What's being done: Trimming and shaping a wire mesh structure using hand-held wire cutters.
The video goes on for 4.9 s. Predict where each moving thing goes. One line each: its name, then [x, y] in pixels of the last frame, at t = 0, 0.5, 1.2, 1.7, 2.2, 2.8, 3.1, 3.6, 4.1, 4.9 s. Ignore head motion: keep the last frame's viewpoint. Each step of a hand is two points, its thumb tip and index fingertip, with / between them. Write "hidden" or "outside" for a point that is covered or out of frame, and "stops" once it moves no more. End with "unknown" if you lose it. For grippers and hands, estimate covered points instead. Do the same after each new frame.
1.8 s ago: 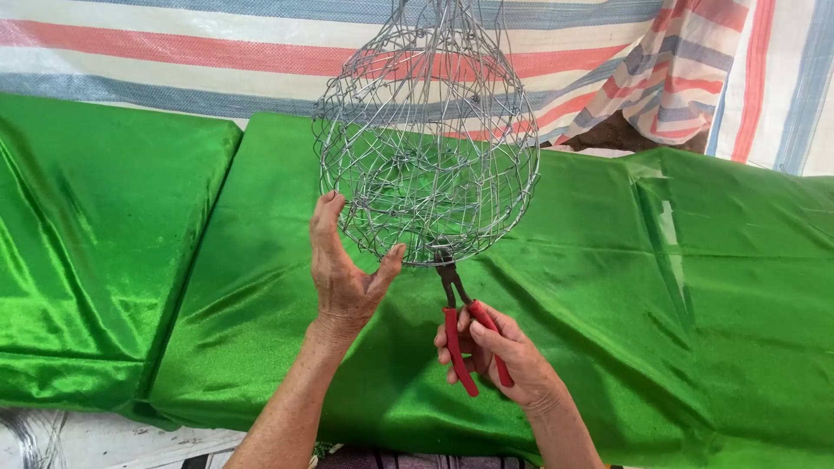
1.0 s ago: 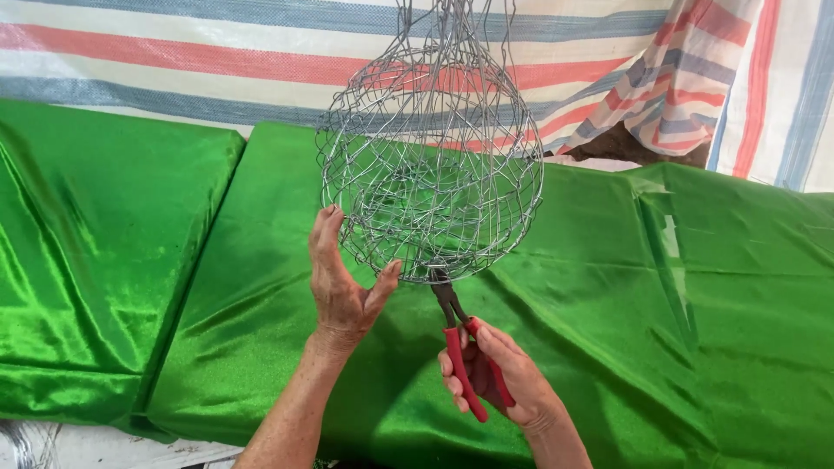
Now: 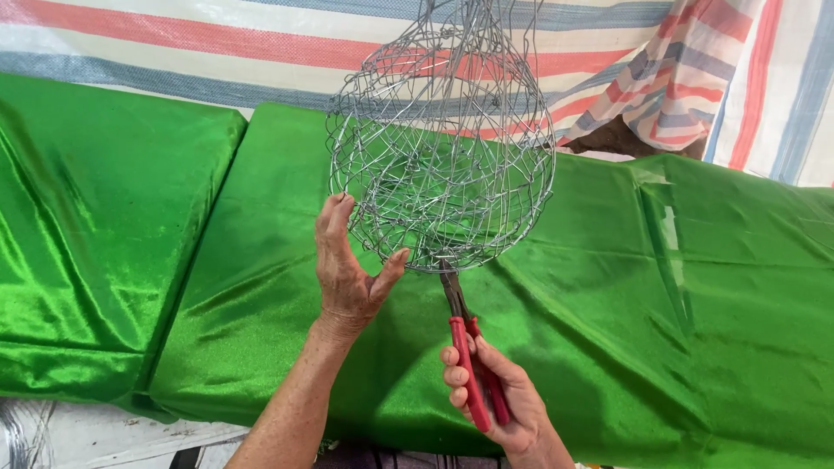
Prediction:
red-handled wire cutters: [467, 335] [456, 355] [475, 354] [479, 310] [440, 286] [534, 285] [549, 270] [532, 258] [532, 249] [576, 234]
vase-shaped wire mesh structure: [442, 154] [444, 154] [443, 146] [448, 143] [445, 144] [455, 145] [459, 147] [458, 148] stops
left hand: [402, 248]/[350, 202] [403, 251]/[351, 198] [355, 199]/[327, 161] [387, 141]/[383, 121] [366, 147]/[379, 137] [415, 169]/[385, 142] [424, 181]/[387, 133] [420, 184]/[387, 140] [418, 187]/[386, 143] [429, 193]/[398, 152]
right hand: [478, 344]/[453, 335] [457, 366]/[445, 360] [482, 378]/[467, 385] [490, 339]/[469, 342] [451, 303]/[430, 306] [542, 307]/[517, 305] [545, 295]/[528, 290] [530, 285]/[513, 281] [529, 272]/[511, 266] [591, 261]/[580, 265]

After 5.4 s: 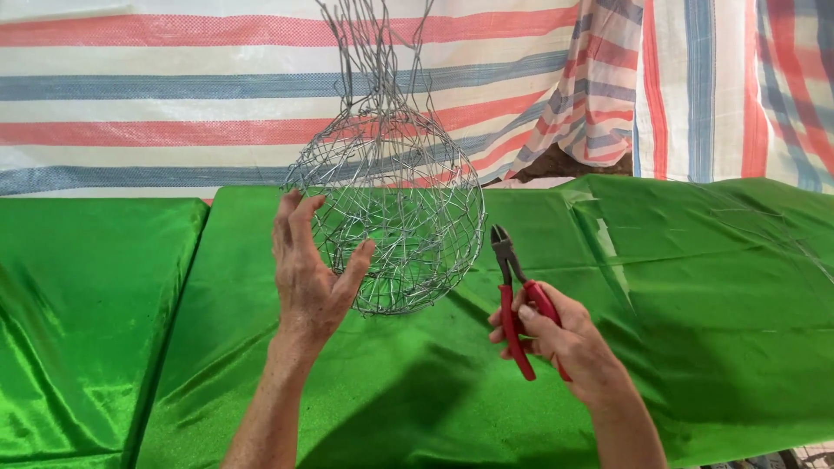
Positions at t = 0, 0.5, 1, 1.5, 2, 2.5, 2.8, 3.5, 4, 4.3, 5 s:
red-handled wire cutters: [520, 296] [543, 227] [492, 173] [530, 246] [512, 282] [524, 328] [484, 353] [466, 329] [470, 316] [477, 314] [479, 308]
vase-shaped wire mesh structure: [386, 205] [393, 203] [388, 204] [388, 220] stops
left hand: [368, 238]/[324, 198] [359, 183]/[304, 148] [285, 200]/[310, 212] [283, 166]/[296, 176] [224, 159]/[243, 168] [398, 258]/[379, 244] [400, 258]/[376, 238] [398, 262]/[380, 250] [400, 265]/[381, 254] stops
right hand: [522, 310]/[512, 310] [536, 229]/[535, 224] [481, 178]/[479, 173] [524, 255]/[522, 240] [510, 293]/[504, 278] [525, 349]/[506, 344] [490, 376]/[473, 373] [477, 344]/[460, 342] [481, 328]/[463, 326] [486, 328]/[471, 328] [485, 324]/[473, 325]

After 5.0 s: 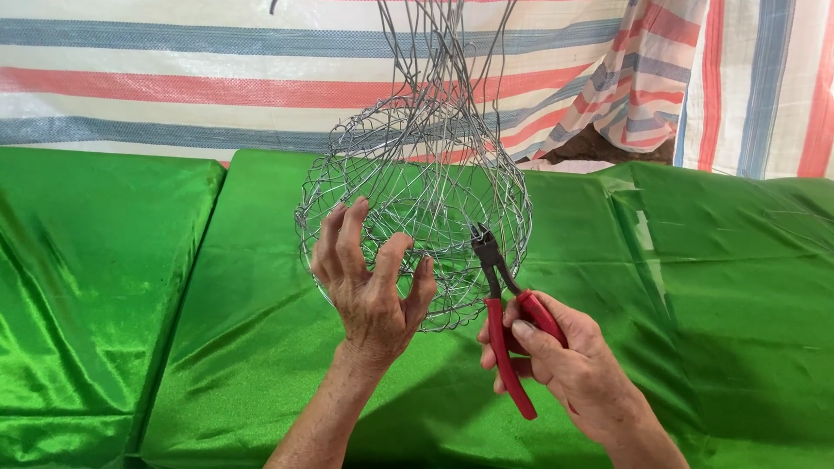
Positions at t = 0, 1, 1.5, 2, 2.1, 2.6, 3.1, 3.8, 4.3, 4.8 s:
red-handled wire cutters: [511, 309] [494, 357] [481, 366] [497, 347] [499, 341] [530, 309] [523, 277] [511, 278] stops
left hand: [424, 255]/[409, 244] [418, 252]/[404, 238] [413, 250]/[407, 235] [411, 250]/[407, 239] [409, 251]/[406, 238] [414, 260]/[389, 239] [432, 294]/[410, 273] [431, 290]/[423, 277] [422, 293]/[415, 300] [418, 291]/[412, 303]
right hand: [516, 327]/[502, 327] [510, 377]/[482, 373] [497, 382]/[474, 385] [521, 355]/[489, 360] [522, 349]/[493, 353] [537, 347]/[518, 330] [541, 312]/[529, 282] [523, 300]/[531, 294] [522, 299]/[540, 298] [539, 292]/[512, 257]

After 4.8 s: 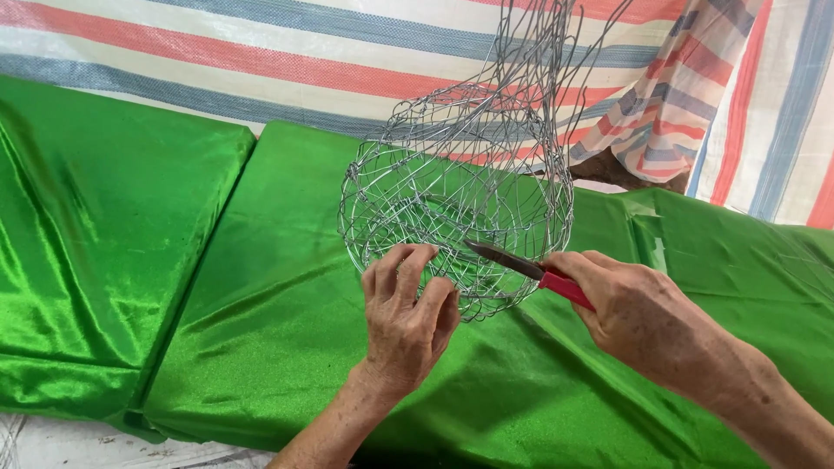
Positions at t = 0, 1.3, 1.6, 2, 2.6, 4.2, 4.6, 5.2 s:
red-handled wire cutters: [546, 278] [542, 273] [538, 270] [542, 271] [543, 273] [598, 347] [583, 365] [524, 377]
right hand: [570, 300]/[546, 261] [586, 289]/[548, 262] [572, 291]/[551, 258] [568, 285]/[561, 254] [554, 262]/[570, 249] [612, 385]/[576, 339] [591, 406]/[542, 354] [525, 404]/[502, 375]

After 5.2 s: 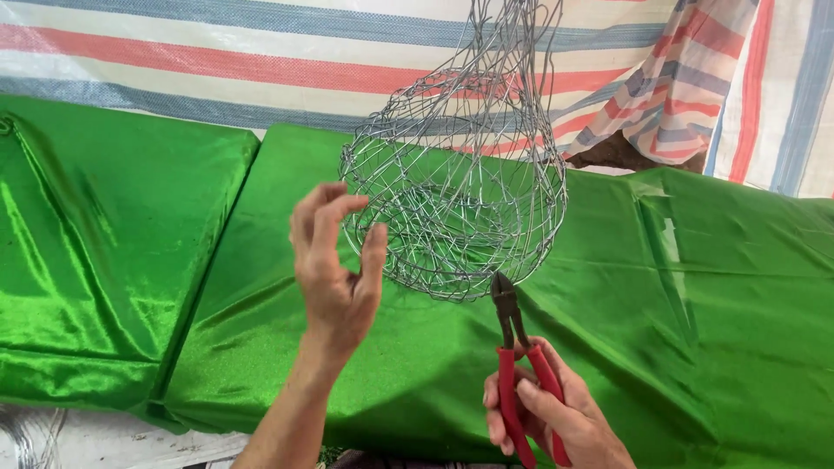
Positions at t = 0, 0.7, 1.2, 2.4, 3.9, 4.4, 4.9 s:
red-handled wire cutters: [520, 360] [493, 355] [482, 342] [497, 329] [491, 325] [497, 323] [495, 339]
left hand: [380, 225]/[369, 207] [465, 185]/[424, 125] [464, 190]/[424, 133] [465, 190]/[429, 136] stops
right hand: [521, 386]/[499, 359] [501, 379]/[468, 355] [491, 363]/[467, 342] [508, 350]/[492, 336] [492, 341]/[471, 320] [491, 346]/[477, 325] [507, 361]/[489, 346]

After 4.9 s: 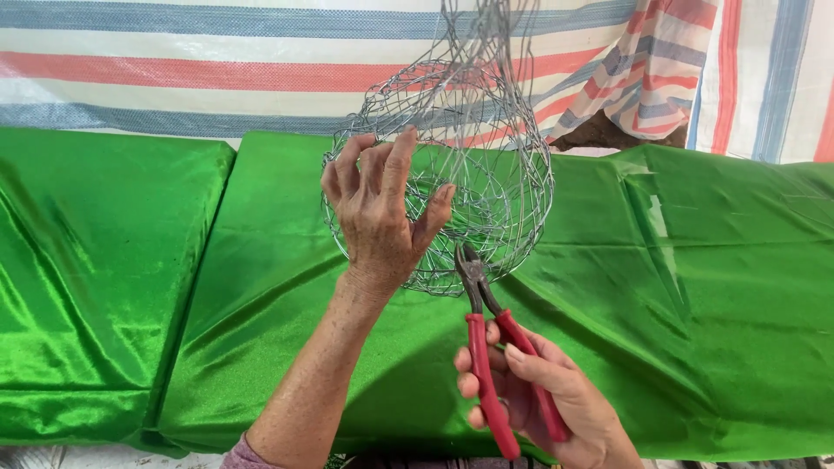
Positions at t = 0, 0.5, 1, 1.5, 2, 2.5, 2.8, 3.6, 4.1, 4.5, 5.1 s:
red-handled wire cutters: [491, 332] [497, 328] [494, 326] [488, 318] [497, 319] [494, 321] [500, 356] [529, 311] [519, 303] [516, 304] [511, 318]
left hand: [449, 183]/[412, 133] [438, 194]/[392, 131] [432, 260]/[413, 245] [438, 262]/[409, 272] [435, 260]/[408, 276] [435, 261]/[408, 277] [437, 262]/[408, 272] [438, 254]/[416, 240] [442, 258]/[419, 258] [442, 257]/[418, 264] [446, 259]/[422, 267]
right hand: [505, 355]/[486, 340] [515, 350]/[497, 335] [512, 347]/[494, 334] [501, 338]/[466, 314] [507, 331]/[478, 321] [500, 333]/[485, 334] [515, 372]/[497, 369] [525, 339]/[527, 311] [516, 328]/[519, 304] [511, 330]/[516, 309] [508, 344]/[508, 318]

